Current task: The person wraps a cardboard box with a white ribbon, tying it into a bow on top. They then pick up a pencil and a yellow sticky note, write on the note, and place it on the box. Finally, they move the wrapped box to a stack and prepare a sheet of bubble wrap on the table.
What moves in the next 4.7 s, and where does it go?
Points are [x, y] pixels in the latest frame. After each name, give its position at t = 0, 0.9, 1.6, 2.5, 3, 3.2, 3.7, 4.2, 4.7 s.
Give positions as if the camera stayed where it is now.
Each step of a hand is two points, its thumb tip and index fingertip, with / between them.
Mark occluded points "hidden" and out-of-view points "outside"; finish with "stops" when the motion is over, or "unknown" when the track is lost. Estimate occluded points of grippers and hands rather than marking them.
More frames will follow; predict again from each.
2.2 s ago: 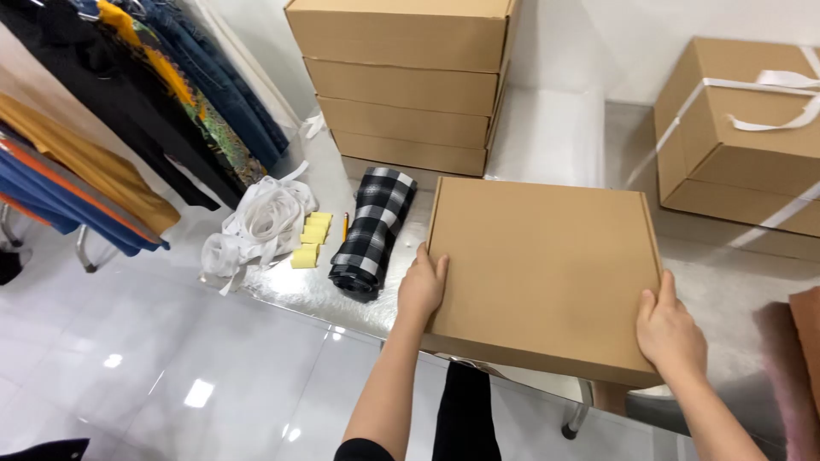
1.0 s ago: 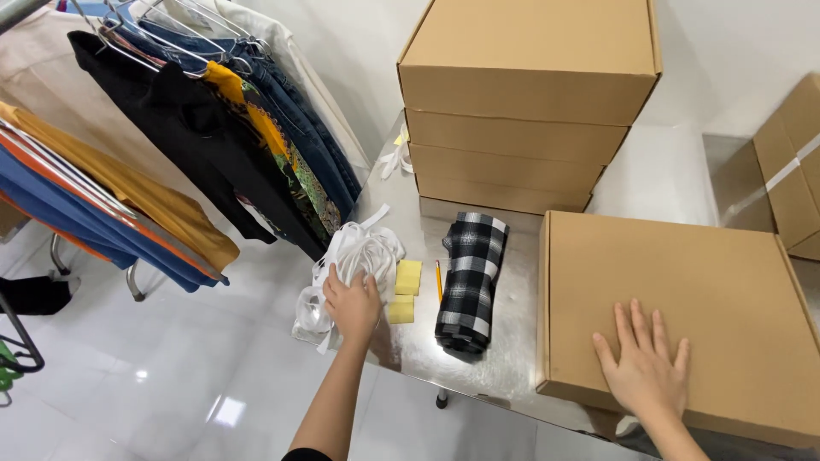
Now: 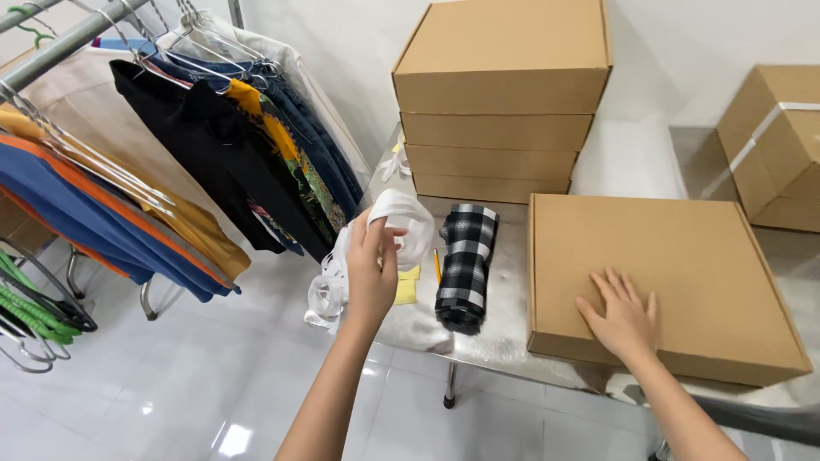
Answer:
long white ribbon: [401, 224] [812, 459] outside outside outside outside outside outside outside
left hand: [389, 238]/[389, 204] [763, 446]/[773, 441] outside outside outside outside outside outside outside
right hand: [576, 297]/[592, 275] outside outside outside outside outside outside outside outside

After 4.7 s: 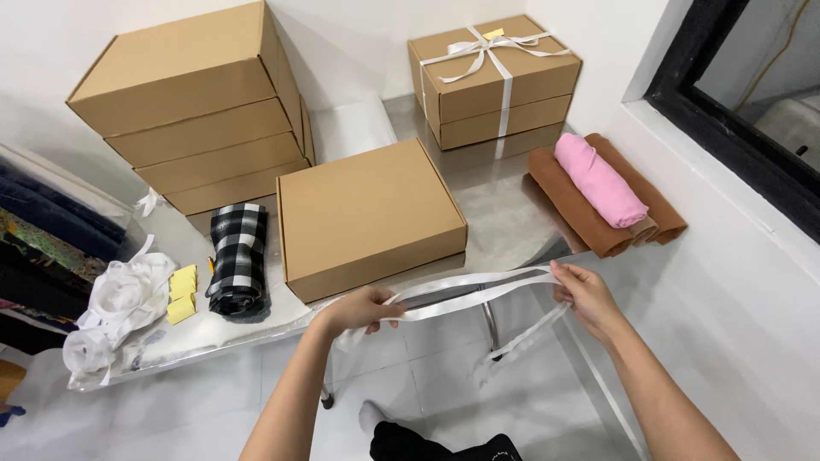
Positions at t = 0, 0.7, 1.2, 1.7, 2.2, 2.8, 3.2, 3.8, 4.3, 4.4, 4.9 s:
long white ribbon: [448, 295] [435, 271] [450, 267] [496, 248] [481, 227] [405, 245] [403, 255] [384, 261] [364, 225] [364, 219] [371, 204]
left hand: [400, 313]/[400, 316] [364, 250]/[369, 245] [409, 213]/[410, 205] [508, 200]/[521, 194] [482, 221]/[487, 207] [404, 235]/[409, 244] [401, 223]/[412, 248] [330, 274]/[329, 279] [273, 242]/[265, 257] [273, 234]/[264, 249] [275, 228]/[273, 237]
right hand: [554, 266]/[548, 274] [567, 296]/[563, 303] [553, 311]/[552, 323] [547, 269]/[535, 283] [494, 200]/[469, 213] [402, 231]/[410, 242] [395, 248]/[401, 246] [441, 235]/[447, 241] [451, 196]/[469, 208] [452, 193]/[466, 204] [459, 178]/[461, 187]

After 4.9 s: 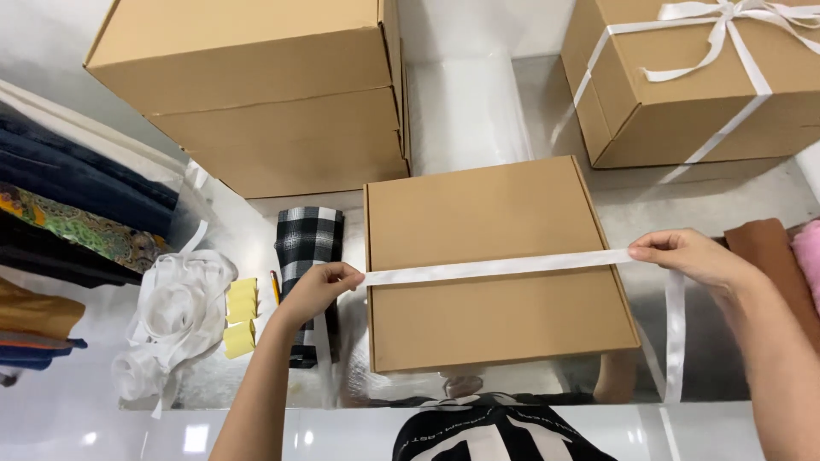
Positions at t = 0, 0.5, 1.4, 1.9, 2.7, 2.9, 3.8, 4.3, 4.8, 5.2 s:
flat brown cardboard box: [491, 266] [491, 266] [486, 263] [525, 325] [517, 204] [554, 209] [556, 228] stops
long white ribbon: [493, 268] [485, 251] [478, 253] [500, 275] [635, 307] [674, 317] [675, 341] [672, 326] [536, 320] [539, 310]
left hand: [361, 277]/[356, 289] [359, 265]/[354, 277] [357, 262]/[361, 266] [356, 286]/[346, 303] [355, 222]/[350, 238] [384, 232]/[376, 246] [384, 257]/[388, 258] [432, 304]/[437, 297] [567, 337]/[578, 339] [566, 329]/[576, 332]
right hand: [630, 252]/[628, 263] [606, 236]/[610, 248] [595, 253]/[594, 258] [607, 289]/[597, 291] [647, 228]/[660, 242] [693, 234]/[700, 250] [687, 312]/[683, 313] [649, 342]/[630, 356] [559, 354]/[567, 355] [529, 369]/[540, 358]

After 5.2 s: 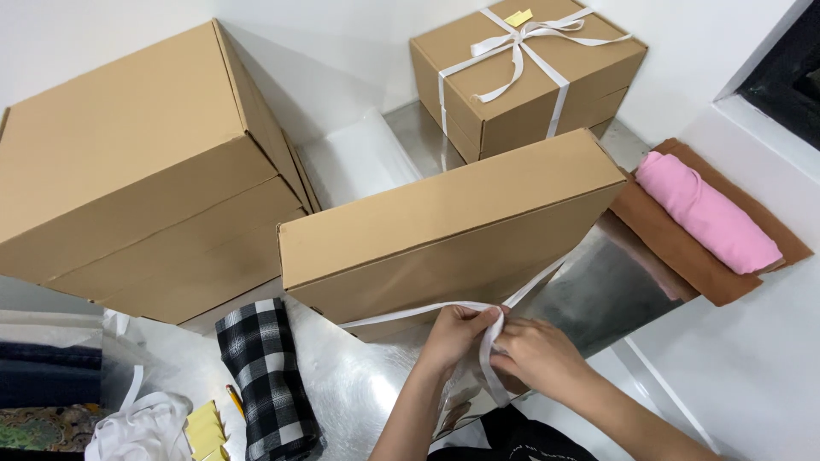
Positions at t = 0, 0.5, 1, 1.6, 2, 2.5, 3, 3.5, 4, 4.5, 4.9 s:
long white ribbon: [474, 307] [430, 317] [432, 363] [466, 341] [470, 335] [470, 322] [471, 333] [472, 341] [468, 318] [463, 313] [469, 309]
left hand: [498, 313]/[508, 312] [487, 330]/[486, 330] [490, 330]/[501, 312] [502, 321]/[504, 309] [499, 317]/[494, 327] [487, 318]/[491, 315] [493, 346]/[489, 335] [486, 336]/[483, 335] [466, 333]/[464, 337] [444, 326]/[442, 340] [452, 334]/[452, 353]
right hand: [489, 362]/[494, 349] [454, 316]/[452, 315] [456, 371]/[451, 380] [509, 351]/[509, 359] [520, 341]/[521, 355] [516, 324]/[514, 328] [513, 337]/[507, 335] [511, 355]/[509, 360] [497, 320]/[499, 323] [484, 311]/[487, 315] [483, 305]/[489, 312]

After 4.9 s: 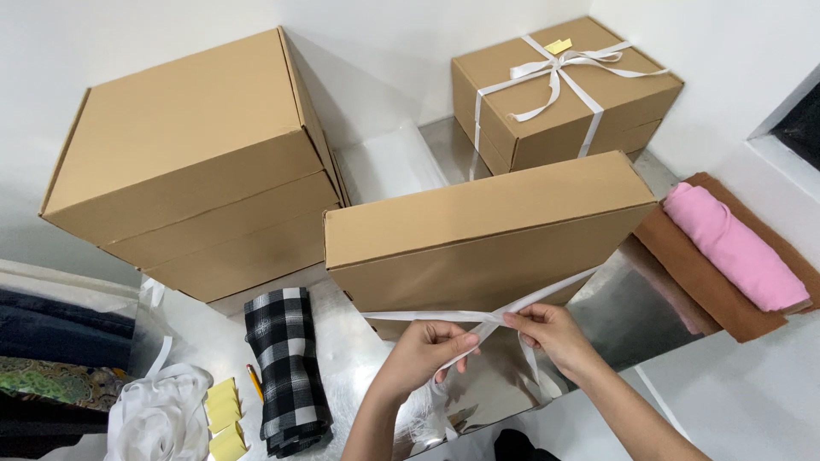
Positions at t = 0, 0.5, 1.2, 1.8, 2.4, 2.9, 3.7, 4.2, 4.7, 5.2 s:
long white ribbon: [493, 318] [495, 305] [487, 319] [498, 311] [504, 315] [502, 308] [479, 294] [487, 319] [491, 311] [489, 304]
left hand: [478, 337]/[476, 356] [479, 9]/[508, 18] [477, 262]/[466, 294] [508, 308]/[509, 309] [429, 115]/[455, 62] [467, 11]/[493, 6] [487, 324]/[517, 336] [484, 319]/[487, 285] [485, 219]/[463, 237] [473, 194]/[465, 196]
right hand: [505, 317]/[510, 325] [504, 316]/[511, 329] [505, 317]/[509, 328] [505, 320]/[508, 330] [506, 317]/[512, 329] [506, 318]/[509, 328] [498, 325]/[501, 335] [502, 329]/[501, 336] [504, 323]/[499, 326] [484, 335]/[474, 337]

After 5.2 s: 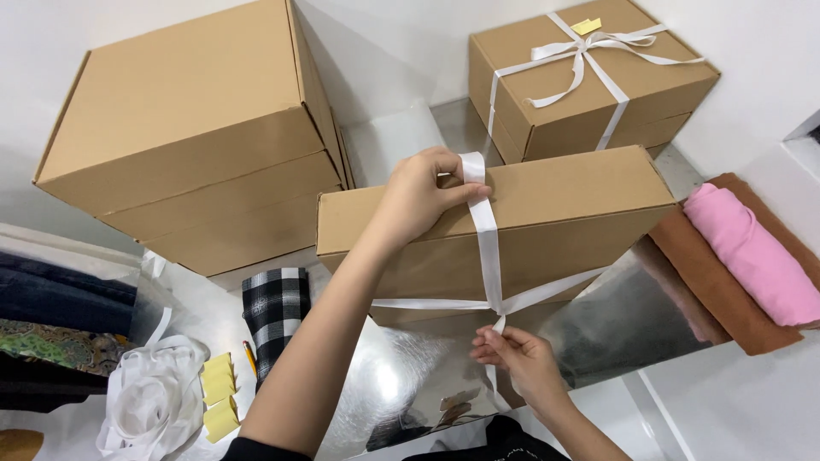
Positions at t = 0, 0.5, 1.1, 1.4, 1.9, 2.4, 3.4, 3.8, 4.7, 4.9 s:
flat brown cardboard box: [495, 237] [494, 233] [495, 234] [493, 233] [503, 246] [515, 249] [461, 389] [476, 387] [481, 308] [490, 309]
long white ribbon: [497, 305] [486, 287] [480, 284] [480, 284] [484, 288] [492, 295] [388, 331] [444, 313] [478, 295] [478, 297]
left hand: [489, 189]/[480, 190] [483, 181]/[454, 191] [477, 172]/[454, 159] [476, 175]/[468, 179] [540, 251]/[481, 184] [515, 257]/[493, 177] [392, 455]/[424, 315] [430, 422]/[453, 370] [503, 397]/[524, 374] [515, 389]/[516, 364]
right hand: [489, 334]/[478, 334] [469, 312]/[457, 313] [466, 303]/[457, 307] [464, 302]/[457, 307] [465, 300]/[460, 308] [464, 330]/[460, 331] [484, 226]/[478, 222] [486, 158]/[483, 152] [540, 272]/[528, 265] [542, 343]/[534, 329]

